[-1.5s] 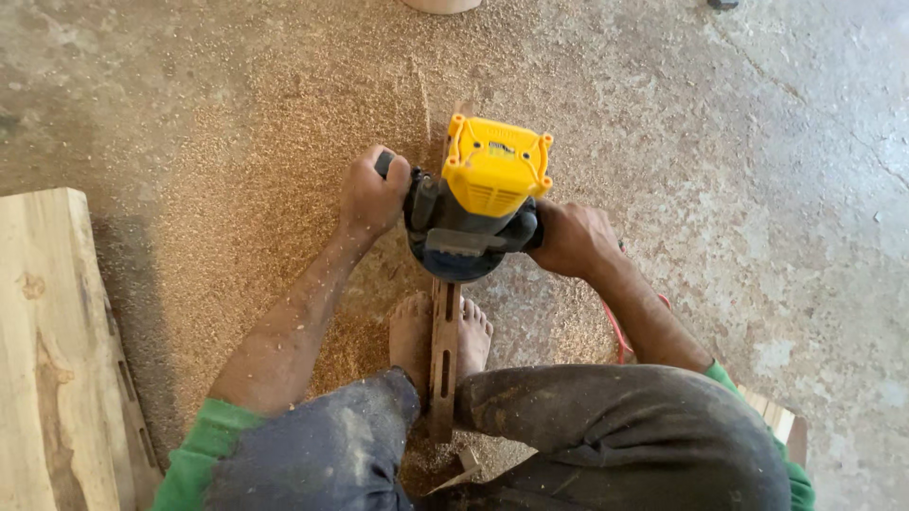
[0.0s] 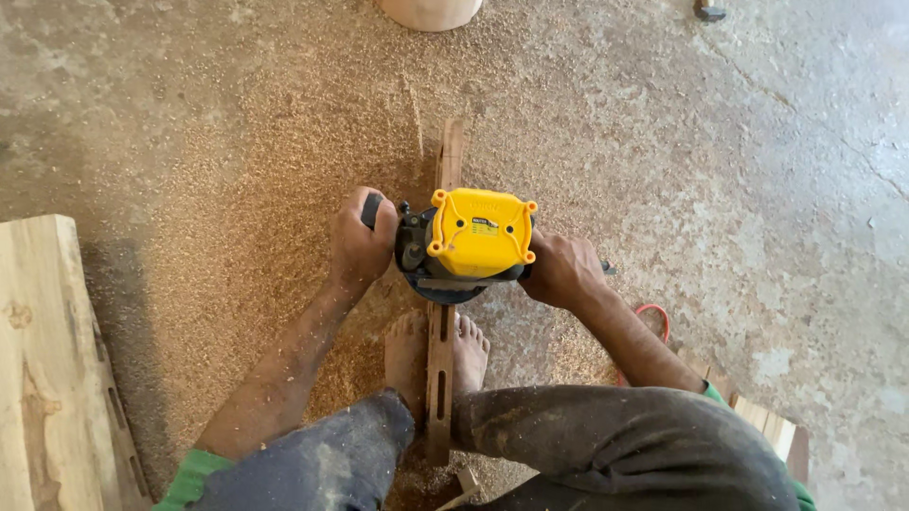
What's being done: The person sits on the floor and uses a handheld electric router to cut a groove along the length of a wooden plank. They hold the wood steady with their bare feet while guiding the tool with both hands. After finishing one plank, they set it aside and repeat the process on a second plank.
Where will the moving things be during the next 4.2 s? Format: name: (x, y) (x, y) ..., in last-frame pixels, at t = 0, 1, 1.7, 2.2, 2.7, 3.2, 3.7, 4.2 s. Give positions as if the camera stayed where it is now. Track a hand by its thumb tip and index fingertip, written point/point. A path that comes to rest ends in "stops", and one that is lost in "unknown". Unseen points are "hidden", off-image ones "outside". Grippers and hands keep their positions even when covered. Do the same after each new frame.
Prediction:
yellow and black electric router: (463, 244) (463, 218) (465, 233) (462, 231) (463, 214) (464, 196) stops
left hand: (384, 201)/(384, 207) (388, 180)/(386, 191) (389, 187)/(388, 195) (386, 189)/(386, 197) (388, 176)/(382, 181) (389, 159)/(389, 175) stops
right hand: (519, 261)/(524, 242) (513, 246)/(522, 230) (516, 252)/(524, 240) (513, 248)/(521, 234) (515, 241)/(523, 224) (507, 231)/(527, 220) stops

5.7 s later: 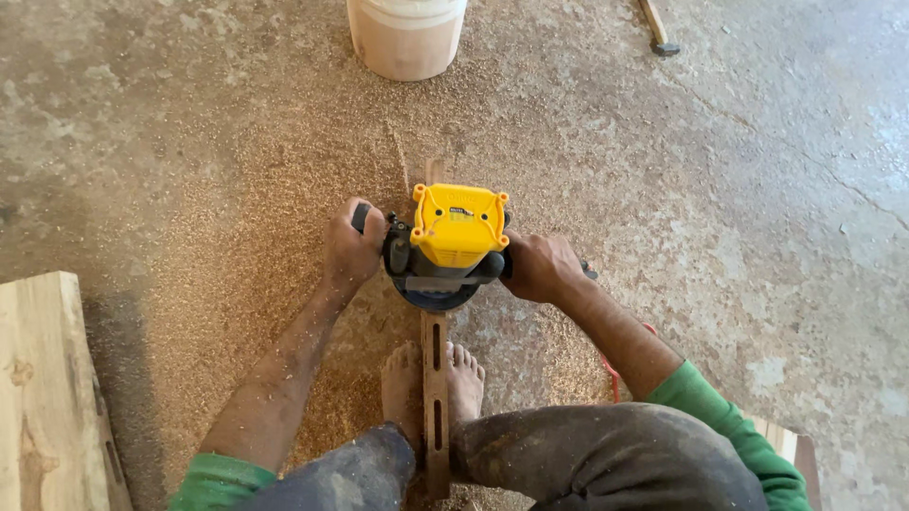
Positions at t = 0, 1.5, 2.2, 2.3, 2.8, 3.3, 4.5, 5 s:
yellow and black electric router: (447, 244) (448, 214) (450, 214) (450, 215) (452, 235) (451, 220) (441, 269) (439, 304)
left hand: (375, 212)/(376, 219) (376, 184)/(374, 197) (376, 186)/(375, 198) (377, 184)/(375, 194) (377, 201)/(377, 210) (378, 190)/(374, 205) (374, 225)/(374, 231) (369, 264)/(373, 268)
right hand: (491, 262)/(500, 243) (487, 249)/(499, 230) (496, 252)/(505, 235) (494, 252)/(506, 235) (498, 257)/(507, 246) (496, 252)/(507, 238) (489, 275)/(498, 268) (491, 312)/(500, 299)

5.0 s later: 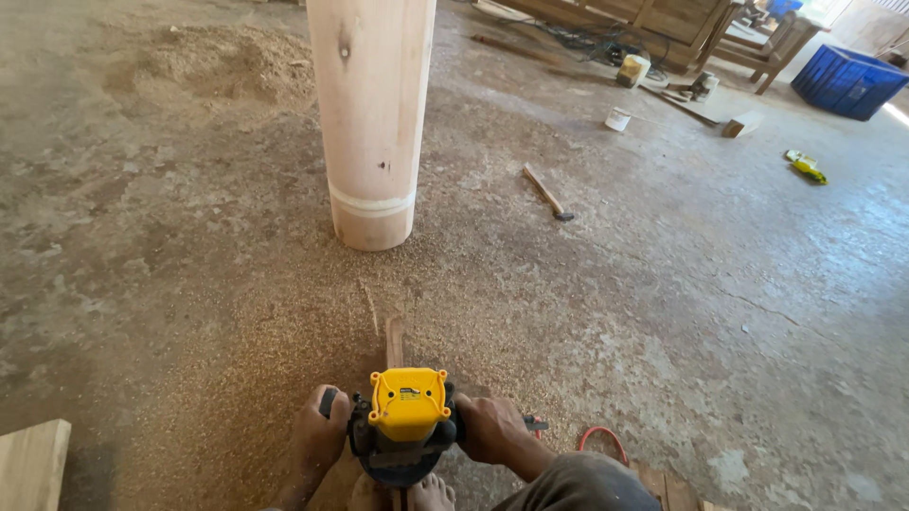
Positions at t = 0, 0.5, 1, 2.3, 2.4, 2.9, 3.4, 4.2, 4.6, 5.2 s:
yellow and black electric router: (405, 423) (410, 400) (408, 361) (413, 347) (413, 346) (412, 347) (406, 347) (404, 352) stops
left hand: (341, 390)/(345, 397) (344, 374)/(346, 384) (347, 346)/(346, 363) (346, 335)/(342, 345) (347, 332)/(343, 342) (345, 335)/(346, 344) stops
right hand: (453, 425)/(460, 412) (455, 403)/(464, 396) (447, 391)/(460, 374) (452, 365)/(458, 350) (454, 366)/(460, 349) (452, 366)/(461, 356) (446, 368)/(457, 350) (449, 366)/(456, 353) (448, 369)/(457, 354) (449, 372)/(461, 362)

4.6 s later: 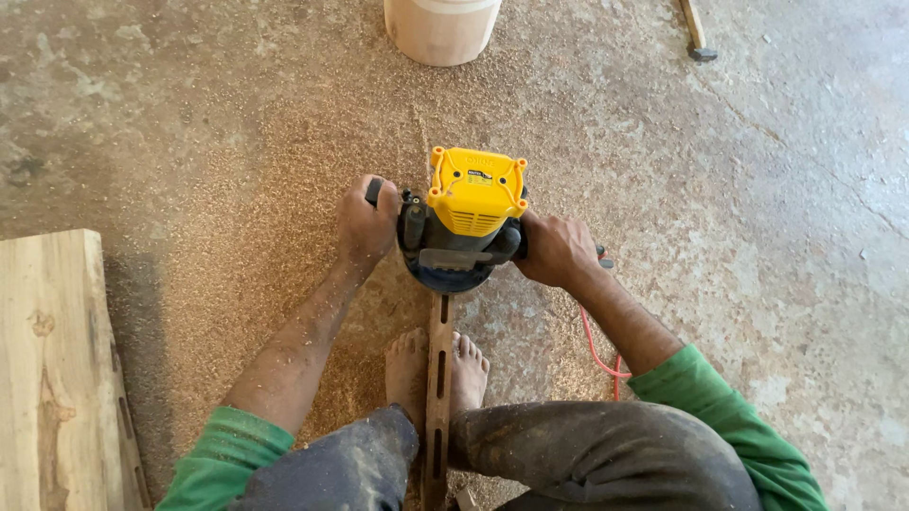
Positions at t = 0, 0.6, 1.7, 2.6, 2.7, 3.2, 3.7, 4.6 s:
yellow and black electric router: (462, 219) (463, 223) (462, 234) (462, 234) (462, 236) (462, 236) (462, 220) (464, 191)
left hand: (387, 184)/(388, 194) (388, 188)/(388, 194) (392, 195)/(393, 198) (391, 193)/(392, 202) (390, 194)/(391, 203) (392, 194)/(391, 200) (391, 183)/(391, 196) (394, 156)/(393, 171)

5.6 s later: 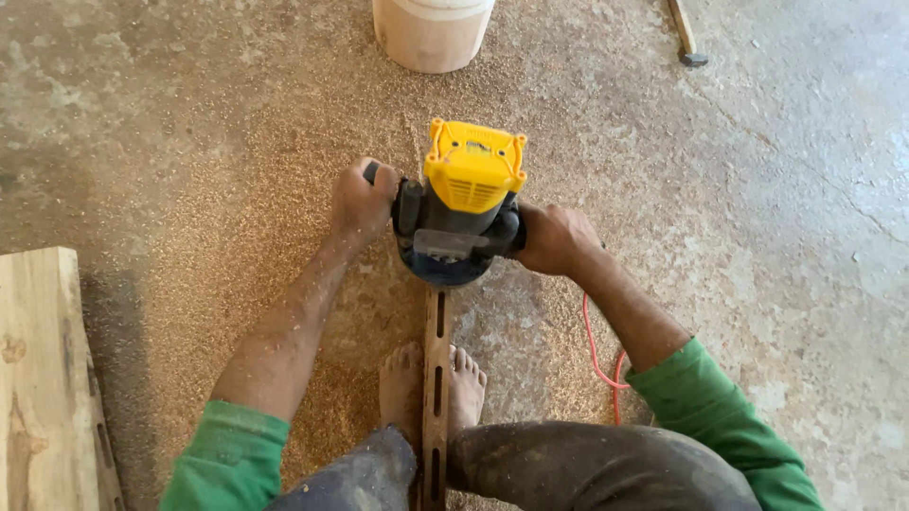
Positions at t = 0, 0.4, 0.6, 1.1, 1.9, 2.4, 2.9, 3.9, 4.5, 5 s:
yellow and black electric router: (460, 203) (458, 233) (458, 213) (457, 227) (459, 192) (459, 195) (458, 198) (450, 214) stops
left hand: (387, 174)/(385, 188) (385, 193)/(386, 204) (386, 175)/(384, 190) (384, 190)/(384, 199) (383, 165)/(382, 181) (385, 164)/(384, 178) (385, 164)/(384, 180) (379, 174)/(378, 183) (381, 166)/(379, 176) (381, 159)/(380, 172)
right hand: (499, 246)/(520, 234) (512, 256)/(519, 239) (508, 245)/(518, 234) (509, 252)/(513, 232) (496, 236)/(512, 216) (500, 235)/(513, 216) (501, 234)/(513, 218) (498, 233)/(506, 217) (495, 228)/(511, 216) (500, 225)/(509, 211)

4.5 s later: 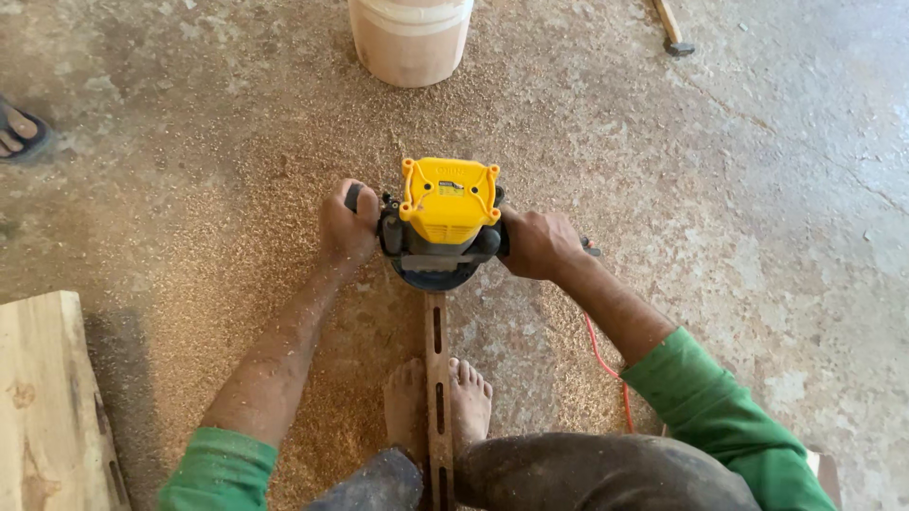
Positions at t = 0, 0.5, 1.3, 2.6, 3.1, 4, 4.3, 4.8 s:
yellow and black electric router: (443, 221) (441, 222) (442, 200) (445, 230) (448, 254) (526, 198) (571, 226) (629, 247)
left hand: (369, 186)/(368, 196) (368, 180)/(369, 192) (371, 165)/(369, 181) (373, 191)/(373, 203) (372, 220)/(371, 227) (397, 147)/(377, 112) (368, 261)/(365, 247) (454, 380)/(419, 310)
right hand: (489, 238)/(504, 225) (493, 235)/(501, 220) (484, 232)/(502, 220) (497, 251)/(499, 230) (499, 272)/(498, 248) (533, 269)/(550, 253) (571, 270)/(563, 286) (613, 283)/(575, 271)

